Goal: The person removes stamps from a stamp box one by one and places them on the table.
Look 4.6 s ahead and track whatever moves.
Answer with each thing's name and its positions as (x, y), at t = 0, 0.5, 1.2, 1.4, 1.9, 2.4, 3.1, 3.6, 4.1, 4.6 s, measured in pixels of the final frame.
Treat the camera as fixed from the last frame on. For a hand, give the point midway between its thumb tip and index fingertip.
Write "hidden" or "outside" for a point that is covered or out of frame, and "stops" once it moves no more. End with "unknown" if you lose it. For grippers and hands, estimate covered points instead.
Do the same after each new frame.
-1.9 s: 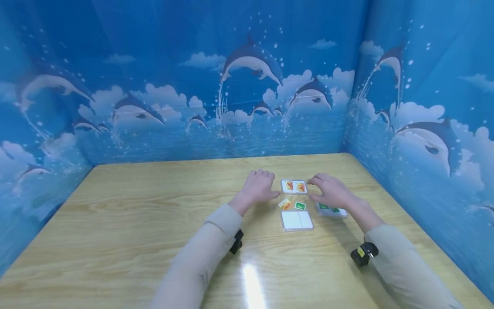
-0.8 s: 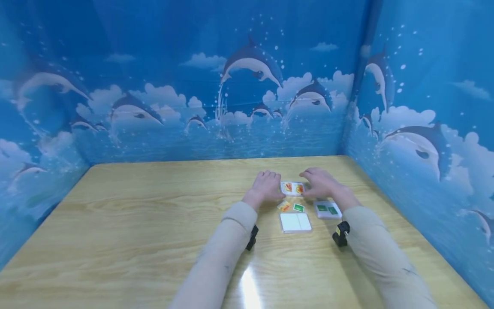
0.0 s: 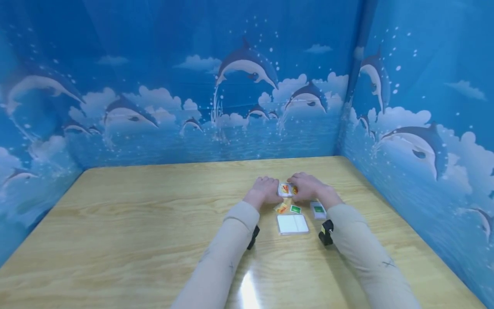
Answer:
clear plastic box lid: (289, 189) (290, 190) (289, 190) (289, 190) (290, 190) (290, 188) (298, 185) (295, 196) (287, 220) (285, 240)
right hand: (290, 190) (289, 191) (288, 192) (288, 192) (288, 192) (292, 189) (304, 186) (297, 196) (289, 217) (287, 239)

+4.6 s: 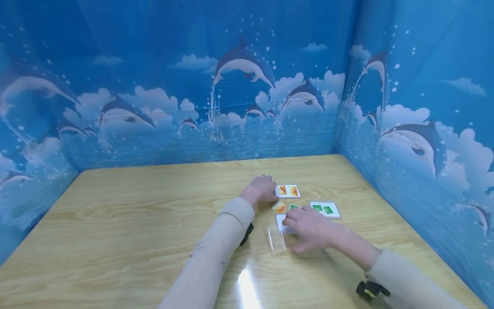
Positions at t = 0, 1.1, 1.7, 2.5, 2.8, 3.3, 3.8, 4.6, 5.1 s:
clear plastic box lid: (283, 238) (281, 251) stops
yellow stamp with red streak: (283, 191) (283, 191) (283, 191) (283, 191) (283, 191) (283, 192) (283, 190) (283, 187) (286, 181)
right hand: (286, 237) (284, 247) (291, 206) (290, 182) (286, 184) (282, 188) (281, 189) (285, 184) (291, 180)

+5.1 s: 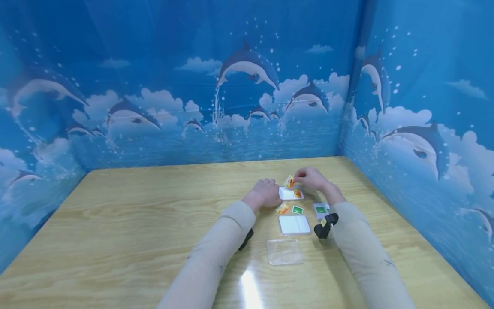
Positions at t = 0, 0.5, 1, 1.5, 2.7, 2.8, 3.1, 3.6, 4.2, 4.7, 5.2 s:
right hand: (294, 181) (293, 175) (290, 175) (289, 177) (295, 191) (296, 192) (297, 192) (297, 192) (297, 192) (297, 191) (303, 189)

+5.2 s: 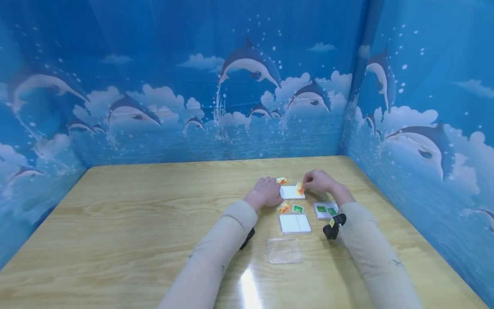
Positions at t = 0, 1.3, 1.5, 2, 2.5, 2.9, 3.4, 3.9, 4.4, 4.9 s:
yellow stamp with orange motif: (300, 188) (296, 173) (295, 177) (294, 180) stops
left hand: (280, 194) (280, 194) (280, 194) (280, 194) (279, 195) (279, 194) (279, 193) (276, 188) (272, 186) (266, 184)
right hand: (303, 187) (302, 174) (300, 178) (301, 181) (302, 184) (303, 184) (301, 183) stops

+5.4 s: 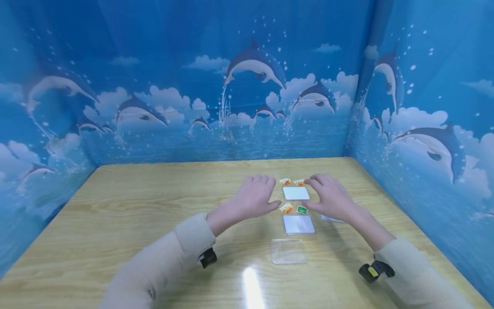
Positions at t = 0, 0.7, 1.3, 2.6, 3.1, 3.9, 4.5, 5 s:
clear plastic box lid: (288, 251) (288, 251) (289, 251) (289, 250) (291, 241) (293, 219) (296, 206) (296, 200)
left hand: (275, 197) (281, 225) (282, 245) (278, 250) (280, 237) (282, 218) (283, 207) (286, 200)
right hand: (304, 194) (300, 223) (292, 241) (293, 248) (295, 237) (299, 217) (301, 205) (301, 198)

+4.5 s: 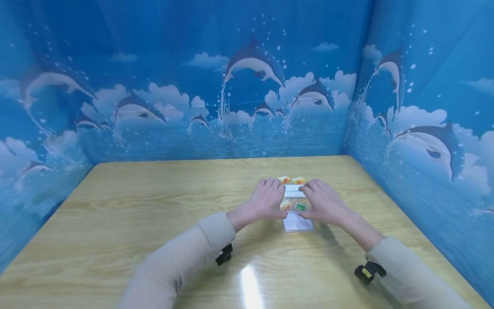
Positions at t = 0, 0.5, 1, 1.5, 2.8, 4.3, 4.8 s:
clear plastic box lid: (294, 203) (294, 197) (295, 192) stops
left hand: (283, 204) (285, 197) (286, 193) (288, 190) (287, 191) (287, 193) (292, 192)
right hand: (299, 202) (299, 195) (300, 192) (301, 188) (299, 190) (298, 191) (303, 190)

